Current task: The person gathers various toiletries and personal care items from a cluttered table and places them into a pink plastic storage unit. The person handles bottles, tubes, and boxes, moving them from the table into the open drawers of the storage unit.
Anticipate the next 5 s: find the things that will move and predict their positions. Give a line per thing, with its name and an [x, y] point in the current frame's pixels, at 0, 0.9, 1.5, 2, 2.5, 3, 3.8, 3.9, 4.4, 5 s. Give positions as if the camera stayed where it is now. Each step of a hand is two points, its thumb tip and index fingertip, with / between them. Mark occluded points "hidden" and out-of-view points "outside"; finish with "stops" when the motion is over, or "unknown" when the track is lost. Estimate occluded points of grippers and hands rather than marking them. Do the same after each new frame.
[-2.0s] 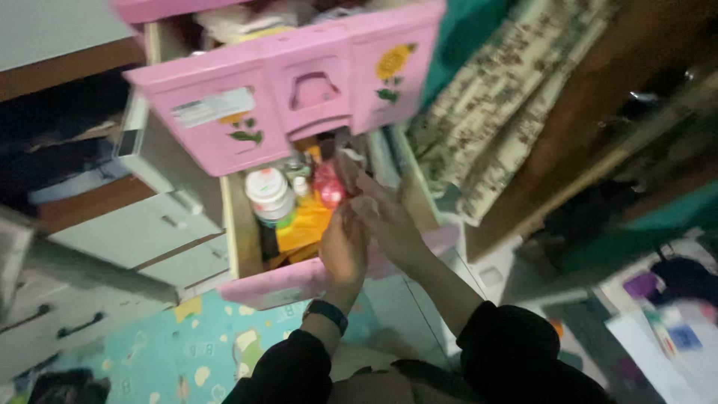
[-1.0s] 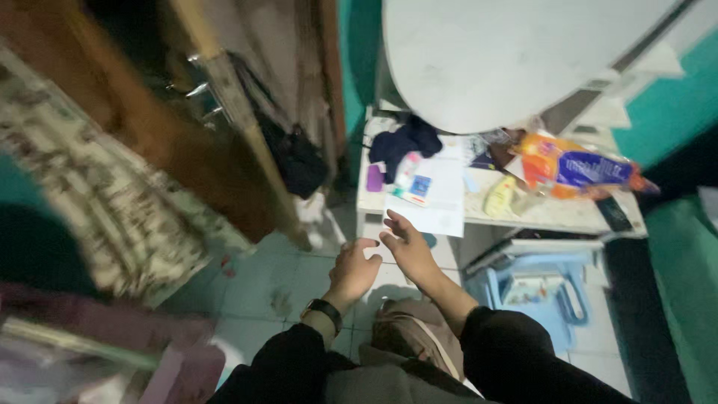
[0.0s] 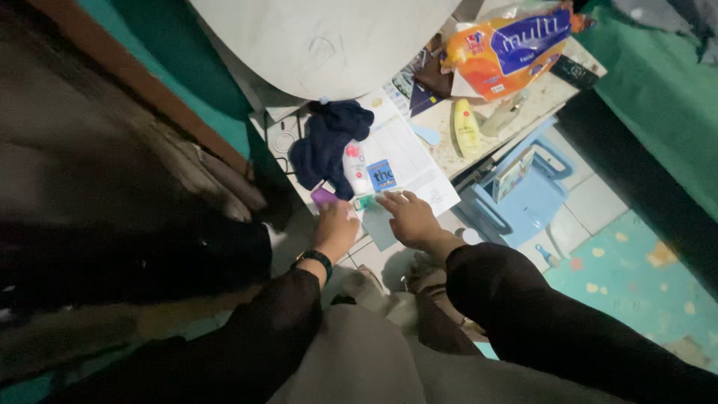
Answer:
dark navy sock: [328, 140] [321, 140] [355, 136] [412, 150] [308, 171] stops
slim green and white box: [374, 201] [372, 196] [407, 182] [450, 146] [420, 184] [412, 193] [348, 224] [358, 215] [366, 199] [365, 147]
flat purple case: [324, 199] [324, 199] [324, 199] [334, 207] [343, 215] [342, 191] [347, 204] [347, 206] [351, 216] [352, 195]
white rose water bottle: [357, 167] [357, 167] [357, 167] [357, 167] [357, 167] [382, 198] [308, 216] [302, 221] [335, 210] [350, 153]
yellow lotion bottle: [466, 128] [466, 128] [466, 128] [466, 128] [466, 128] [466, 128] [466, 128] [466, 128] [466, 128] [438, 117]
left hand: [355, 218]/[350, 204] [313, 165]/[293, 150] [348, 164]/[337, 154] [346, 209]/[333, 190] [358, 222]/[324, 213] [332, 179]/[346, 184] [322, 213]/[308, 207] [315, 214]/[319, 211] [342, 195]/[351, 197] [356, 134]/[365, 139]
right hand: [392, 223]/[377, 197] [381, 202]/[387, 186] [406, 163]/[392, 167] [430, 135]/[424, 139] [408, 190]/[420, 189] [395, 215]/[411, 204] [318, 240]/[332, 249] [347, 219]/[338, 233] [367, 198]/[356, 198] [433, 146]/[439, 124]

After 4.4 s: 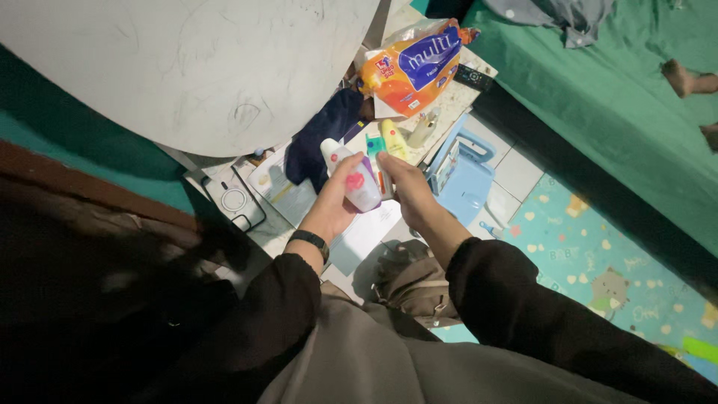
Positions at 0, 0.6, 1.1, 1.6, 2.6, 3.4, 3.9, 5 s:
slim green and white box: [378, 160] [370, 98] [361, 106] [377, 113] [367, 102] [364, 87] [362, 120] [373, 157]
flat purple case: [371, 174] [366, 154] [363, 141] [381, 130] hidden [372, 98] [368, 163] [384, 181]
white rose water bottle: [351, 175] [371, 81] [366, 95] [376, 108] [376, 101] [370, 74] [373, 117] [394, 216]
yellow lotion bottle: [394, 139] [433, 63] [445, 64] [494, 25] [387, 115] [386, 94] [387, 134] [409, 195]
small blue packet: [400, 100] [400, 100] [400, 100] [400, 100] [400, 100] [429, 61] [480, 25] [670, 302]
left hand: [357, 155]/[365, 158] [356, 93]/[364, 97] [348, 100]/[355, 105] [362, 111]/[372, 117] [360, 109]/[363, 110] [360, 90]/[365, 92] [358, 126]/[362, 126] [367, 168]/[375, 158]
right hand: [384, 153]/[370, 158] [433, 95]/[433, 70] [446, 89]/[453, 79] [507, 40]/[516, 9] [445, 118]/[441, 121] [414, 131]/[425, 124] [435, 107]/[428, 110] [466, 157]/[450, 158]

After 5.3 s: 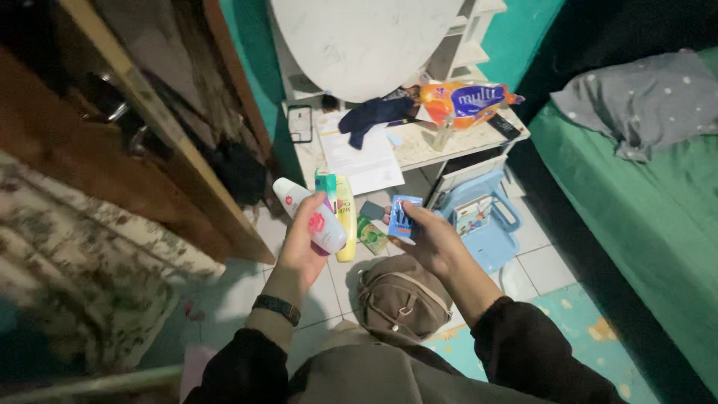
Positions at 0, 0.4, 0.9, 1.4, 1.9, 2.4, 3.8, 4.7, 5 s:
slim green and white box: [326, 189] [245, 267] outside outside outside outside outside outside outside
flat purple case: [322, 247] [254, 334] outside outside outside outside hidden outside outside
white rose water bottle: [312, 215] [236, 302] outside outside outside outside outside outside outside
yellow lotion bottle: [346, 219] [274, 293] outside outside outside outside outside outside outside
small blue packet: [405, 218] [310, 299] outside outside [27, 395] outside outside hidden hidden
left hand: [317, 195]/[327, 191] [235, 277]/[250, 264] outside outside outside outside outside outside outside
right hand: [409, 204]/[397, 203] [341, 245]/[330, 248] [182, 375]/[178, 375] [87, 366]/[92, 371] [72, 345]/[87, 332] [93, 371]/[99, 361] [104, 365]/[111, 363] outside outside

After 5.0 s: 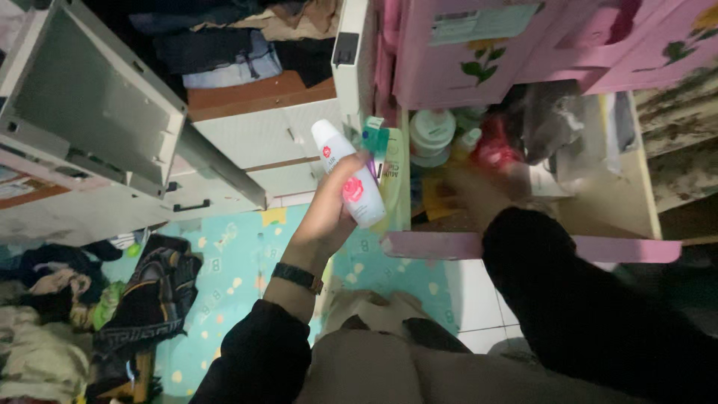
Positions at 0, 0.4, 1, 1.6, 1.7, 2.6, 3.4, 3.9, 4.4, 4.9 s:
slim green and white box: [375, 139] [417, 140] [428, 144] [410, 140] [403, 139] [399, 150] [395, 148] [459, 156] [472, 152] [464, 157]
white rose water bottle: [349, 175] [389, 168] [401, 173] [391, 171] [385, 171] [382, 185] [378, 183] [437, 184] [448, 182] [443, 188]
yellow lotion bottle: [392, 175] [425, 185] [519, 193] [493, 186] [492, 180] [520, 162] [551, 209] [574, 210] [584, 211] [576, 209]
left hand: [356, 156]/[371, 158] [403, 152]/[413, 155] [416, 151]/[421, 153] [405, 153]/[410, 158] [395, 152]/[401, 153] [393, 168]/[398, 171] [387, 164]/[396, 167] [455, 169]/[456, 173] [467, 167]/[465, 171] [462, 173]/[454, 170]
right hand: [432, 169]/[435, 172] [451, 153]/[433, 142] [516, 179]/[504, 172] [504, 184]/[510, 171] [502, 188]/[498, 175] [518, 168]/[528, 171] [552, 201]/[581, 188] [572, 211]/[589, 217] [586, 209]/[607, 204] [585, 207]/[603, 192]

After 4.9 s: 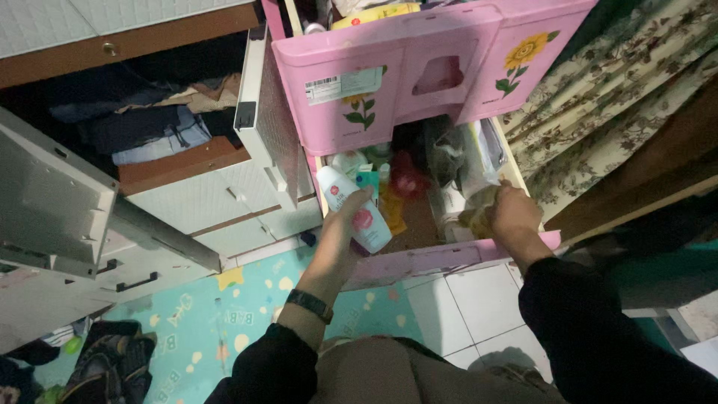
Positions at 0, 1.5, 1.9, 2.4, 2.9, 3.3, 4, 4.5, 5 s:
slim green and white box: [367, 181] [318, 45] [319, 108] [350, 183] [381, 197] [403, 160] [488, 164] [471, 163] [424, 164]
flat purple case: hidden [335, 118] [351, 148] [371, 186] [392, 226] [403, 202] [389, 225] [370, 224] [375, 214]
white rose water bottle: [355, 210] [313, 81] [316, 143] [343, 221] [373, 240] [376, 207] [364, 227] [344, 228] [353, 225]
yellow lotion bottle: [480, 211] hidden hidden [483, 228] stops
pink sunflower drawer with barcode sticker: [438, 76] [405, 35] [410, 38] stops
left hand: [365, 194]/[364, 194] [318, 51]/[330, 55] [321, 123]/[326, 126] [346, 203]/[352, 199] [383, 218]/[391, 214] [385, 187]/[398, 180] [375, 209]/[382, 201] [350, 208]/[353, 204] [367, 209]/[366, 198]
right hand: [491, 208]/[501, 193] [398, 52]/[423, 9] [421, 85]/[422, 70] [397, 199]/[386, 191] [402, 218]/[389, 217] [418, 186]/[416, 192] [491, 167]/[485, 167] [476, 176]/[468, 172] [441, 180]/[436, 184]

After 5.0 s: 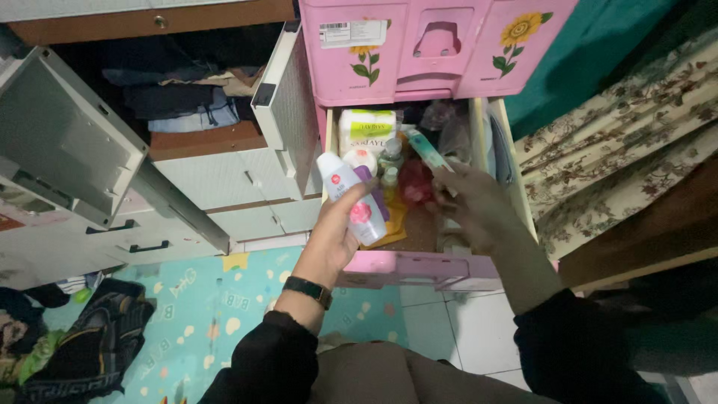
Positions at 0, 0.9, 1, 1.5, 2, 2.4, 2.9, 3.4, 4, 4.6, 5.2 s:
slim green and white box: [429, 154] [285, 7] outside outside outside outside outside outside outside outside outside
flat purple case: [375, 193] [310, 57] [292, 48] outside outside outside outside [350, 33] [423, 46] [471, 17] [462, 21]
white rose water bottle: [352, 200] [278, 68] [262, 59] outside outside outside outside [311, 35] [379, 50] [417, 16] [413, 19]
left hand: [367, 185]/[369, 178] [294, 40]/[319, 43] [274, 29]/[295, 32] outside outside outside outside [343, 63]/[341, 44] [419, 76]/[419, 59] [462, 56]/[465, 19] [444, 59]/outside
right hand: [443, 171]/[437, 175] [323, 88]/[321, 59] [308, 75]/[303, 48] outside outside outside outside outside outside outside outside

